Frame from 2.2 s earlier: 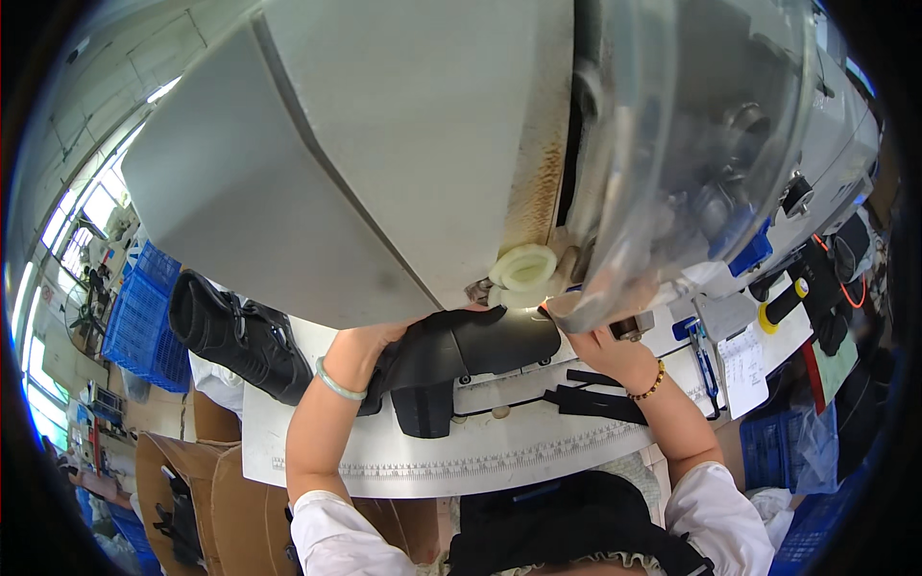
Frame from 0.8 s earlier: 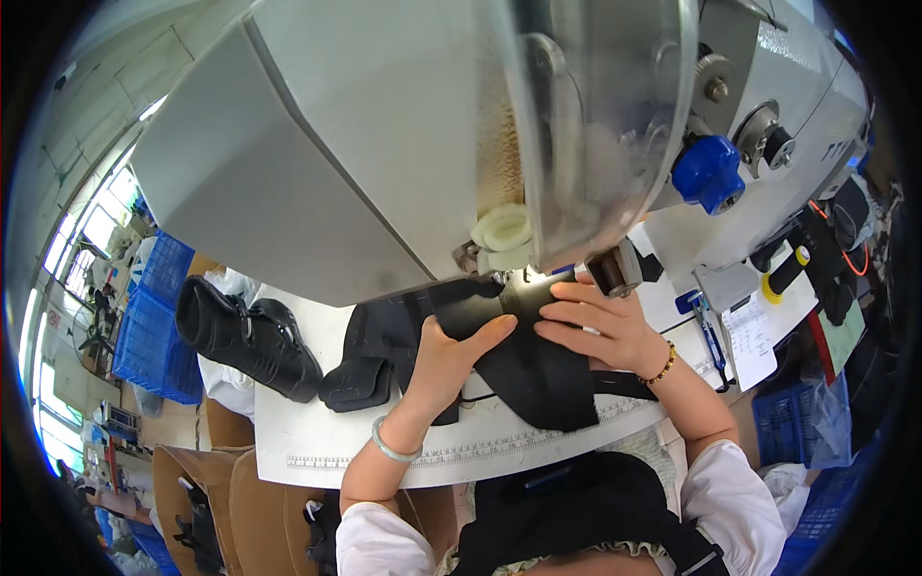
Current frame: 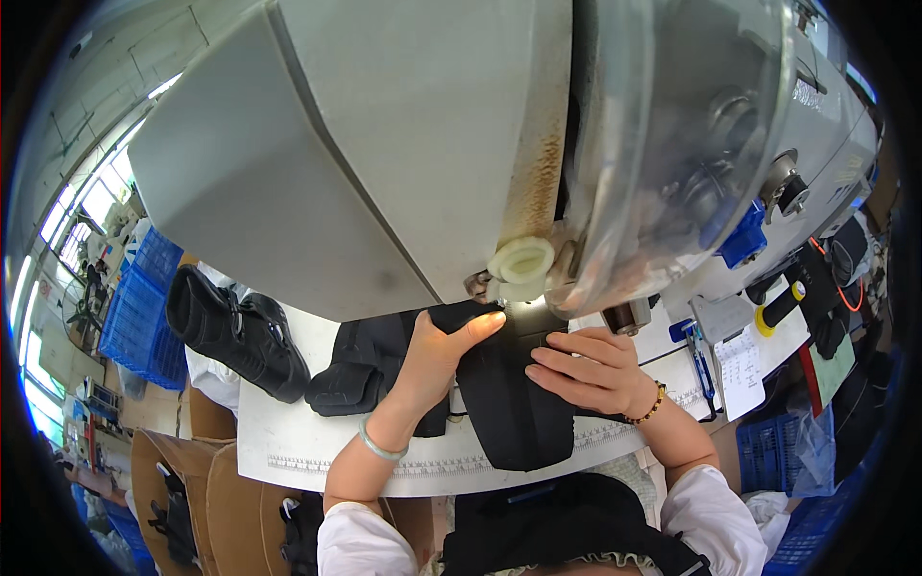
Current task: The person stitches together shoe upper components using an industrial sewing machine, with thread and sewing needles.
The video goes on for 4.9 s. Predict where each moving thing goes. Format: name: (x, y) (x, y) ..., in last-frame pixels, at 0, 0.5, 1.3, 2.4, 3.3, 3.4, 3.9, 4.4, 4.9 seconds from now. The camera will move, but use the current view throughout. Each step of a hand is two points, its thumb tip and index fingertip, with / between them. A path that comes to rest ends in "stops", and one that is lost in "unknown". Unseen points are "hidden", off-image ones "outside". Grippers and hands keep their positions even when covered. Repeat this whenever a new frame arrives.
black shoe upper panel with stitched strip: (516, 379) (515, 368) (510, 346) (405, 343) stops
black shoe upper panel: (343, 386) (343, 386) (343, 386) (344, 382) (448, 380) (497, 388) (531, 378) stops
narrow black webbing strip: (592, 380) (592, 380) (592, 380) (592, 380) (600, 355) (646, 348) (536, 404) stops
left hand: (497, 312)/(496, 312) (494, 322)/(500, 310) (468, 299)/(474, 281) (342, 340)/(320, 335) (390, 341)/(402, 333) (451, 335)/(465, 324) (497, 345)/(503, 338) (516, 352)/(514, 336) (513, 358)/(513, 336)
right hand: (547, 369)/(534, 369) (551, 360)/(534, 354) (558, 343)/(554, 341) (602, 345)/(588, 339) (620, 374)/(625, 368) (649, 354)/(653, 346) (550, 439)/(548, 424) (557, 440)/(577, 434) (546, 423)/(545, 443)

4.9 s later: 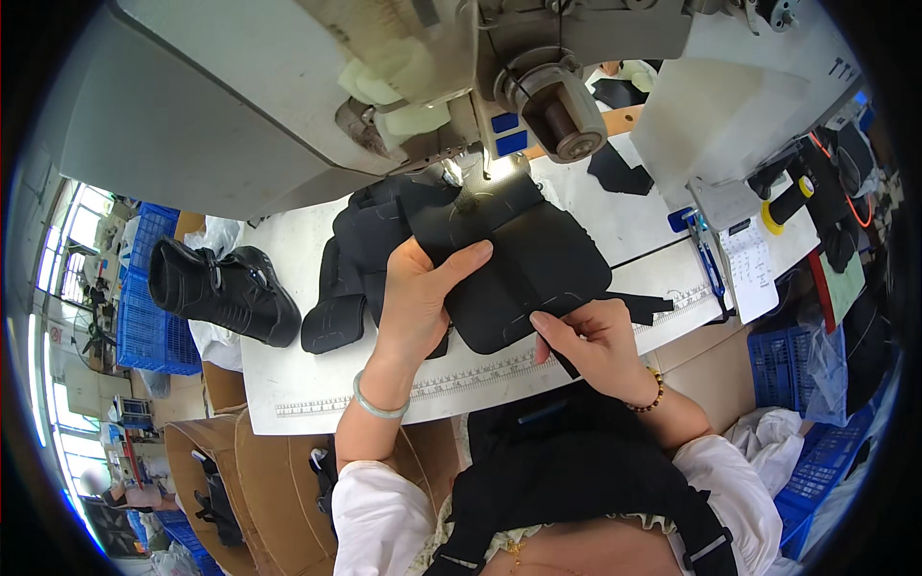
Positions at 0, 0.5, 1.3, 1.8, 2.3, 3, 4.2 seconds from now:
black shoe upper panel: (511, 262) (510, 256) (501, 255) (499, 255) (503, 251) (498, 244) (490, 239)
narrow black webbing strip: (523, 295) (521, 290) (518, 285) (513, 288) (517, 286) (508, 275) (501, 262)
right hand: (536, 323)/(539, 347) (532, 315)/(535, 340) (522, 299)/(521, 278) (515, 310)/(511, 274) (508, 287)/(512, 271) (499, 275)/(510, 278) (497, 266)/(496, 238)

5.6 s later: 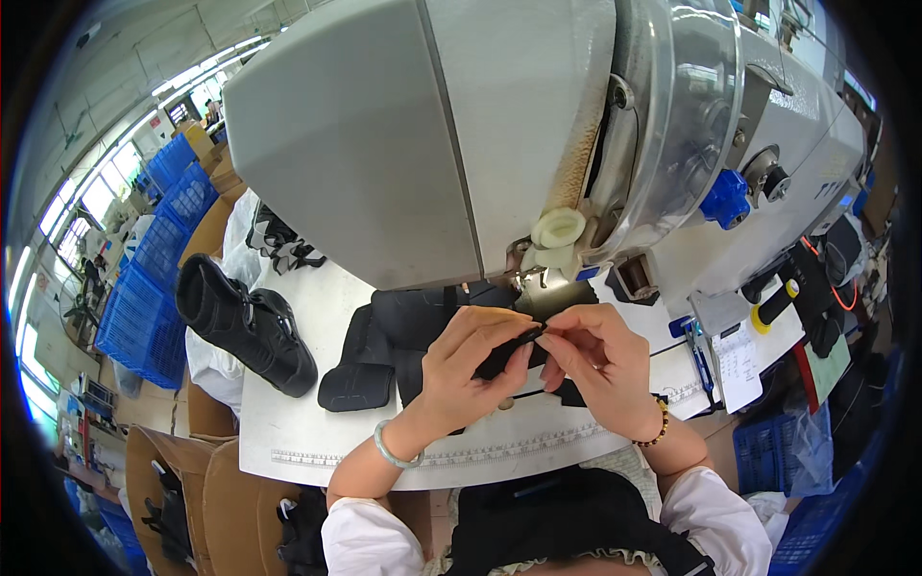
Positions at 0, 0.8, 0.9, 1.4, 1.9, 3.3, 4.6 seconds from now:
black shoe upper panel: (536, 324) (527, 332) (527, 333) (522, 339) (536, 316) (533, 323) (529, 321)
left hand: (521, 347)/(523, 322) (518, 340)/(525, 323) (519, 340)/(525, 325) (518, 348)/(522, 331) (514, 338)/(521, 335) (519, 339)/(525, 339) (513, 343)/(518, 340)
right hand: (546, 349)/(545, 322) (542, 341)/(546, 320) (544, 337)/(546, 318) (546, 352)/(544, 332) (567, 353)/(549, 369) (538, 375)/(541, 333) (560, 359)/(543, 346)

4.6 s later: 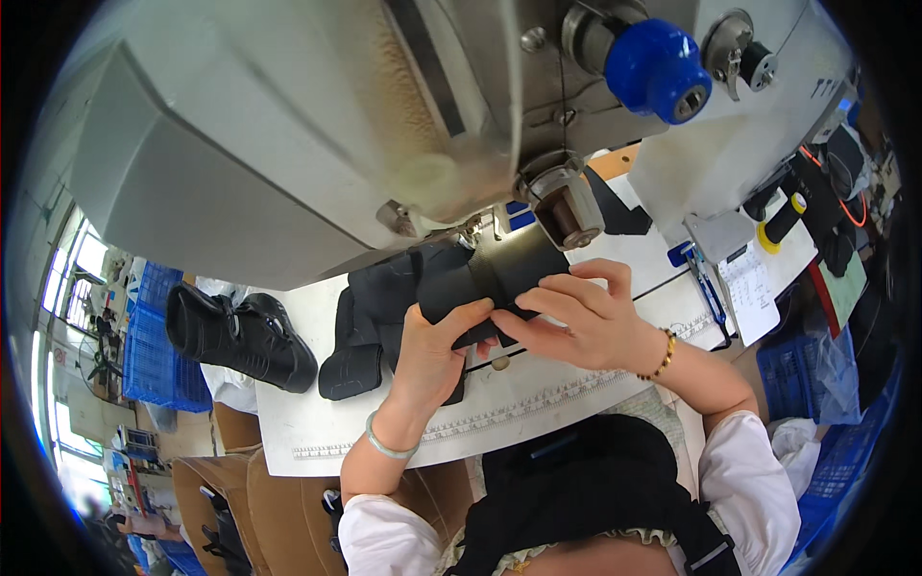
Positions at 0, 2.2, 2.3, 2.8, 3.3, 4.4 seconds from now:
black shoe upper panel: (493, 279) (479, 269) (477, 269) (485, 268) (480, 271) (494, 269)
left hand: (481, 306)/(487, 302) (464, 266)/(469, 254) (465, 266)/(470, 255) (471, 269)/(473, 257) stops
right hand: (535, 317)/(510, 306) (512, 294)/(488, 285) (512, 295)/(489, 288) (528, 326)/(510, 253) (526, 315)/(499, 256) (530, 295)/(500, 293)

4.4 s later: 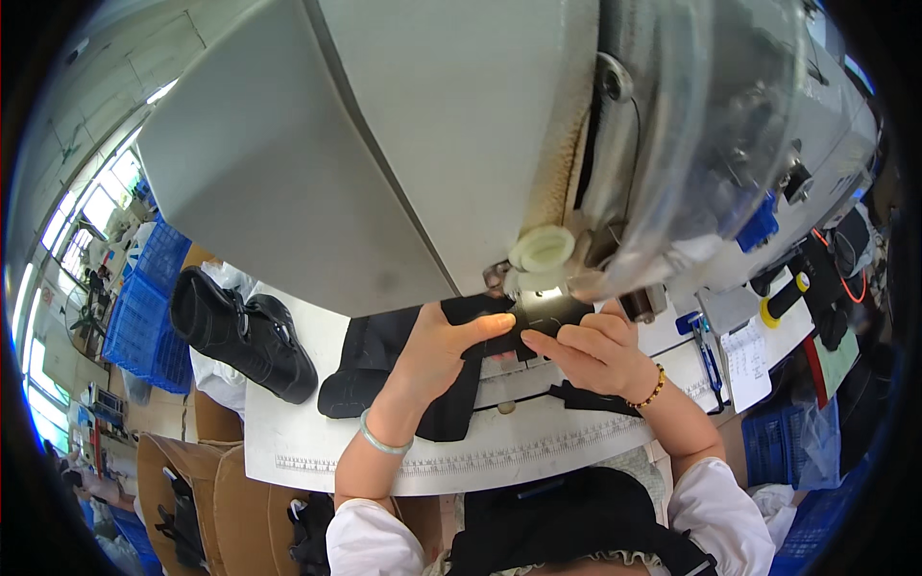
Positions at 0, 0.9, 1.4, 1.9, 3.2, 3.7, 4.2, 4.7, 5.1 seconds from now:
black shoe upper panel: (524, 317) (489, 316) (492, 316) (482, 306) (482, 336) (489, 333) (478, 335) (513, 359) (532, 366)
narrow black webbing strip: (521, 327) (509, 321) (514, 318) (511, 309) (485, 318) (491, 318) (482, 318) (516, 367) (535, 372)
left hand: (506, 319)/(505, 298) (476, 296)/(489, 303) (486, 293)/(493, 297) (444, 274)/(462, 273) (500, 304)/(485, 274) (491, 294)/(479, 273) (458, 283)/(458, 237) (503, 311)/(512, 304) (516, 331)/(517, 330)
right hand: (552, 346)/(528, 340) (541, 338)/(532, 322) (540, 338)/(532, 322) (536, 338)/(526, 312) (562, 312)/(550, 287) (570, 301)/(566, 287) (567, 324)/(556, 309) (583, 323)/(570, 310) (552, 354)/(548, 357)

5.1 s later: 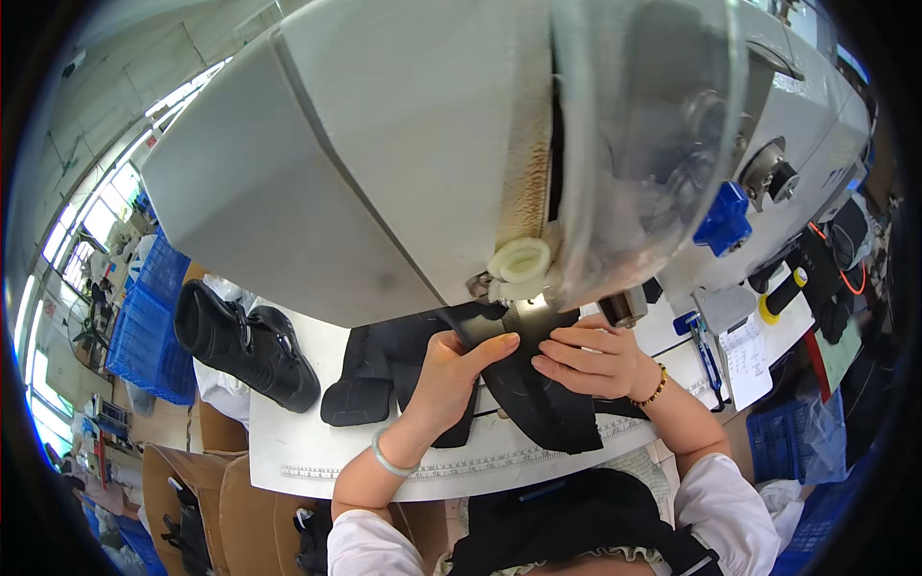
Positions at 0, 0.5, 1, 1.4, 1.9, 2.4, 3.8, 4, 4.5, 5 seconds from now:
black shoe upper panel: (530, 372) (526, 381) (520, 376) (520, 368) (515, 355) (512, 350) (406, 341) stops
black shoe upper panel: (356, 399) (356, 399) (356, 399) (356, 399) (356, 399) (356, 399) (348, 350) (270, 357) (531, 383) (533, 368)
narrow black webbing strip: (533, 377) (528, 383) (523, 378) (522, 369) (519, 357) (517, 353) (430, 332) stops
narrow black webbing strip: hidden hidden hidden hidden hidden hidden (590, 393) (591, 395) (608, 400) (603, 396)
left hand: (511, 338)/(512, 337) (504, 318)/(508, 319) (499, 328)/(502, 319) (492, 310)/(503, 311) (474, 300)/(484, 288) (466, 291)/(482, 291) (350, 362)/(315, 354) (281, 365)/(278, 358) (485, 319)/(490, 307) (510, 372)/(508, 344)
right hand: (547, 359)/(543, 363) (550, 362)/(540, 363) (556, 361)/(538, 360) (557, 357)/(539, 348) (563, 340)/(556, 337) (569, 339)/(549, 332) (615, 406)/(617, 392) stops

